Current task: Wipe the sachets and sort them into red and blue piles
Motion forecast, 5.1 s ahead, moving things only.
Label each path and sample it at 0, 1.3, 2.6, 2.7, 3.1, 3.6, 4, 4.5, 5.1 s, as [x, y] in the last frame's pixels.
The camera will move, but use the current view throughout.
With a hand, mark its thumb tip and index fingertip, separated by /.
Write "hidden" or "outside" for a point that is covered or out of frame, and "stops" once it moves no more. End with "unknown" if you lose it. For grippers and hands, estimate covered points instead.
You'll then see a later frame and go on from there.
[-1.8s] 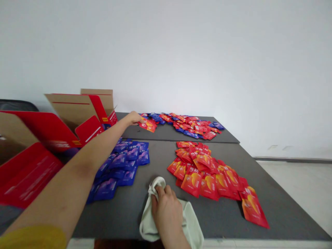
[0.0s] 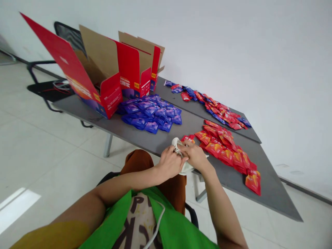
white cloth: [183, 158] [190, 156] [193, 149] [198, 146] [207, 158] [176, 159] [187, 148] [181, 162] [187, 161]
red sachet: [187, 140] [180, 150] [186, 133] [187, 134] [186, 128] [186, 142] [176, 147] [182, 144] [175, 149]
left hand: [187, 160]/[180, 159] [186, 158]/[175, 160] [185, 150]/[175, 153] [185, 140]/[178, 145] [183, 136]/[183, 134] [176, 147]/[178, 145] [175, 144]/[179, 145] [176, 145]/[179, 144] [176, 144]/[181, 142]
right hand: [181, 152]/[176, 150] [184, 144]/[181, 141] [190, 136]/[189, 134] [201, 135]/[198, 130] [214, 150]/[211, 143] [174, 145]/[172, 141] [187, 138]/[187, 139] [176, 147]/[174, 144] [186, 147]/[184, 140]

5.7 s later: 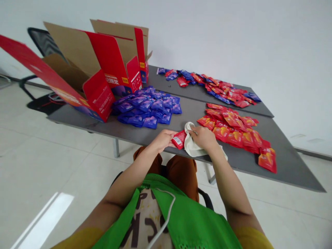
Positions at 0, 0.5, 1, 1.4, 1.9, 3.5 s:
white cloth: [194, 144] [184, 150] [190, 146] [197, 146] [196, 145] [196, 148]
red sachet: [179, 140] [173, 140] [180, 135] [183, 134] [176, 130] [176, 135]
left hand: [178, 137]/[182, 136] [179, 137]/[182, 135] [181, 133]/[183, 134] [178, 132]/[178, 136] [181, 140]/[178, 141] [173, 143]/[168, 125]
right hand: [189, 131]/[189, 129] [178, 135]/[178, 136] [190, 131]/[190, 128] [201, 135]/[198, 133] [200, 135]/[197, 131] [185, 136]/[188, 136]

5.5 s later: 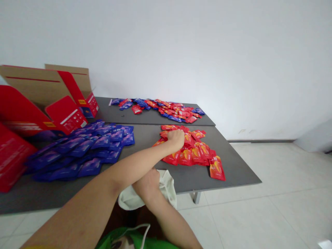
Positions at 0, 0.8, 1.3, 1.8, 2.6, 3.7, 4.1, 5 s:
white cloth: [148, 192] [150, 186] [149, 180] [148, 175] [130, 196] [143, 191] [135, 191] [140, 184]
red sachet: [137, 109] [137, 109] [136, 108] [139, 104] hidden [121, 181] [123, 181] [127, 178]
left hand: [180, 136]/[180, 138] [133, 109]/[131, 113] [147, 108]/[142, 107] [134, 101]/[132, 98] [125, 181]/[130, 175] [120, 186]/[126, 176] [119, 185]/[125, 173] [121, 179]/[124, 170]

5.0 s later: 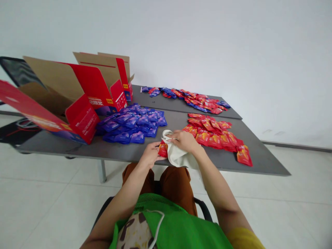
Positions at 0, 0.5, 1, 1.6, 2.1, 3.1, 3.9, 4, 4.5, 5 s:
white cloth: [178, 153] [183, 148] [193, 146] [169, 157] [175, 149] [171, 163] [183, 152] [184, 154] [165, 156] [169, 155]
red sachet: [163, 150] [166, 146] [168, 137] [164, 138] [159, 147] [165, 137] [165, 140] [166, 140] [171, 135] [156, 124]
left hand: [163, 148]/[164, 142] [167, 145]/[157, 140] [169, 147]/[165, 138] [161, 160]/[161, 156] [161, 157]/[162, 154] [161, 156]/[160, 158] [169, 150]/[160, 140] [169, 149]/[162, 143] [158, 139]/[161, 141] [146, 127]/[150, 127]
right hand: [169, 140]/[167, 137] [178, 133]/[178, 131] [195, 129]/[192, 124] [163, 148]/[162, 140] [168, 136]/[163, 135] [164, 149]/[157, 146] [182, 137]/[177, 131] [186, 137]/[180, 131] [168, 144]/[163, 138] [172, 140]/[170, 138]

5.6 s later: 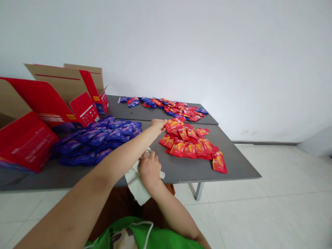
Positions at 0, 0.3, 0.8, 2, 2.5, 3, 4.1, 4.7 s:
white cloth: [139, 180] [139, 182] [137, 177] hidden hidden [147, 171] [151, 167] [153, 157]
red sachet: [174, 125] [186, 127] [183, 126] hidden hidden hidden hidden hidden
blue sachet: hidden hidden hidden hidden [145, 101] [153, 118] [143, 155] [138, 165]
left hand: [168, 120]/[167, 121] [181, 123]/[178, 121] [176, 129]/[171, 131] [147, 102]/[150, 99] [142, 103]/[144, 99] [154, 115]/[147, 104] [138, 181]/[150, 172] [135, 195]/[146, 172]

